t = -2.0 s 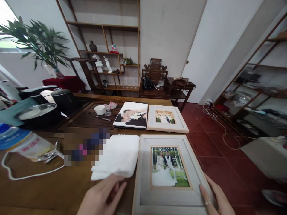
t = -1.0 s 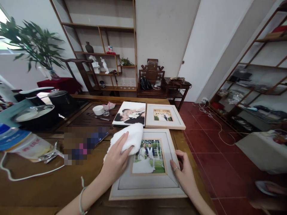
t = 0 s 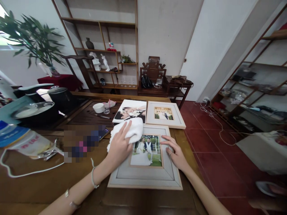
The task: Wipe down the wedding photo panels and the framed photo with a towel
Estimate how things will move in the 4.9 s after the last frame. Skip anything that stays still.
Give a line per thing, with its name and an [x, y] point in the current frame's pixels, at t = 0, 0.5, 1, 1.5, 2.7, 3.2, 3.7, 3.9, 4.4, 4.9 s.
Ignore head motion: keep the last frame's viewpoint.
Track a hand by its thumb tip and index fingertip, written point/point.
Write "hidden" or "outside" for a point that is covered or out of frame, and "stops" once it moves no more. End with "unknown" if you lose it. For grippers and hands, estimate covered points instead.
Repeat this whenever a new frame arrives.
white folded towel: [126, 134] [129, 132] [126, 150] [129, 144] [141, 148] [145, 137] [133, 172] [131, 158] [121, 164] [129, 139]
left hand: [129, 139]/[134, 137] [131, 140]/[135, 140] [132, 161]/[131, 165] [136, 153]/[141, 149] [146, 168]/[155, 162] [153, 149]/[159, 144] [138, 207]/[153, 189] [136, 175]/[147, 166] [123, 186]/[136, 177] [128, 155]/[140, 148]

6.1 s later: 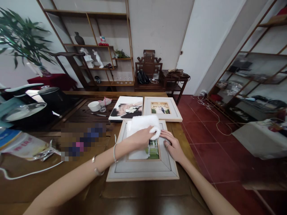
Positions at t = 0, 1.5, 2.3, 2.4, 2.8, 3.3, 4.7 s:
white folded towel: [143, 130] [116, 149] [118, 148] [117, 161] [123, 131] [117, 156] [127, 151]
left hand: [150, 137]/[155, 136] [119, 164]/[133, 156] [118, 165]/[134, 159] [113, 182]/[135, 173] [123, 143]/[134, 139] [116, 175]/[134, 170] [132, 165]/[145, 158]

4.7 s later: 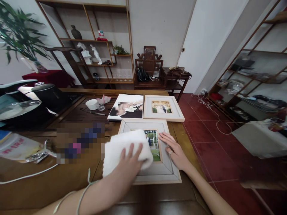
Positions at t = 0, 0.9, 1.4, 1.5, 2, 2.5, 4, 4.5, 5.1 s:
white folded towel: [127, 153] [135, 174] [139, 138] [139, 148] [147, 143] [138, 166] [114, 140] [121, 123] [120, 177]
left hand: [133, 168]/[146, 160] [131, 205]/[153, 197] [139, 153]/[152, 151] [140, 167]/[154, 165] [150, 163]/[163, 158] [143, 180]/[147, 183] [119, 151]/[126, 153] [121, 136]/[132, 135] [124, 195]/[135, 195]
right hand: [166, 147]/[158, 138] [166, 147]/[159, 137] [167, 148]/[159, 136] [167, 147]/[159, 136] [168, 144]/[164, 131] [163, 146]/[157, 139] stops

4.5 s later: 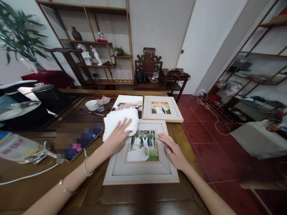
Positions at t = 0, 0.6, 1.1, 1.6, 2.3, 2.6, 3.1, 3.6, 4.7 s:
white folded towel: [121, 124] [119, 177] [129, 127] [133, 172] [135, 155] [137, 144] [145, 152] [115, 161] [118, 132]
left hand: [120, 137]/[131, 135] [123, 195]/[134, 195] [128, 139]/[141, 135] [139, 199]/[148, 189] [142, 177]/[152, 168] [146, 161]/[154, 152] [153, 175]/[159, 169] [125, 185]/[134, 179] [121, 142]/[131, 140]
right hand: [165, 146]/[157, 138] [165, 146]/[157, 138] [165, 147]/[157, 138] [165, 147]/[157, 139] [166, 147]/[157, 138] [165, 147]/[159, 135] [166, 143]/[163, 131] [164, 147]/[156, 140] [165, 147]/[156, 144]

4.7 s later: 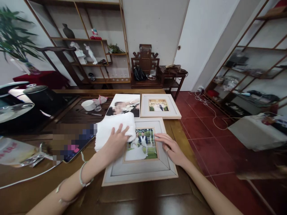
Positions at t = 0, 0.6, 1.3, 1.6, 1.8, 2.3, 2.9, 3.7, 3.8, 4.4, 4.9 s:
white folded towel: [115, 131] [120, 143] [115, 170] [119, 134] [115, 118] [116, 169] [126, 129] [129, 129] [128, 125] [134, 157] [137, 123]
left hand: [119, 141]/[129, 139] [123, 159]/[136, 149] [119, 194]/[135, 177] [116, 147]/[132, 138] [113, 130]/[127, 125] [123, 185]/[134, 181] [128, 143]/[139, 139] [129, 144]/[142, 136] [128, 140]/[141, 133] [132, 175]/[149, 172] [138, 135]/[151, 129]

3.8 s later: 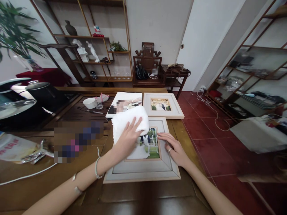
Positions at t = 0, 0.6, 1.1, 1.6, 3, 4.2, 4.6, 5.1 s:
white folded towel: [130, 124] [136, 157] [139, 122] [142, 124] [122, 157] [118, 118] [116, 139] [120, 123]
left hand: [130, 139]/[143, 132] [134, 176]/[152, 172] [141, 135]/[153, 129] [141, 133]/[152, 132] [119, 183]/[139, 175] [117, 132]/[130, 125] [112, 148]/[129, 142] [115, 135]/[130, 128]
right hand: [166, 144]/[158, 139] [166, 145]/[158, 140] [167, 145]/[158, 141] [166, 145]/[158, 141] [160, 144]/[156, 132] [164, 142]/[158, 132] [165, 142]/[157, 132] [167, 143]/[158, 132]

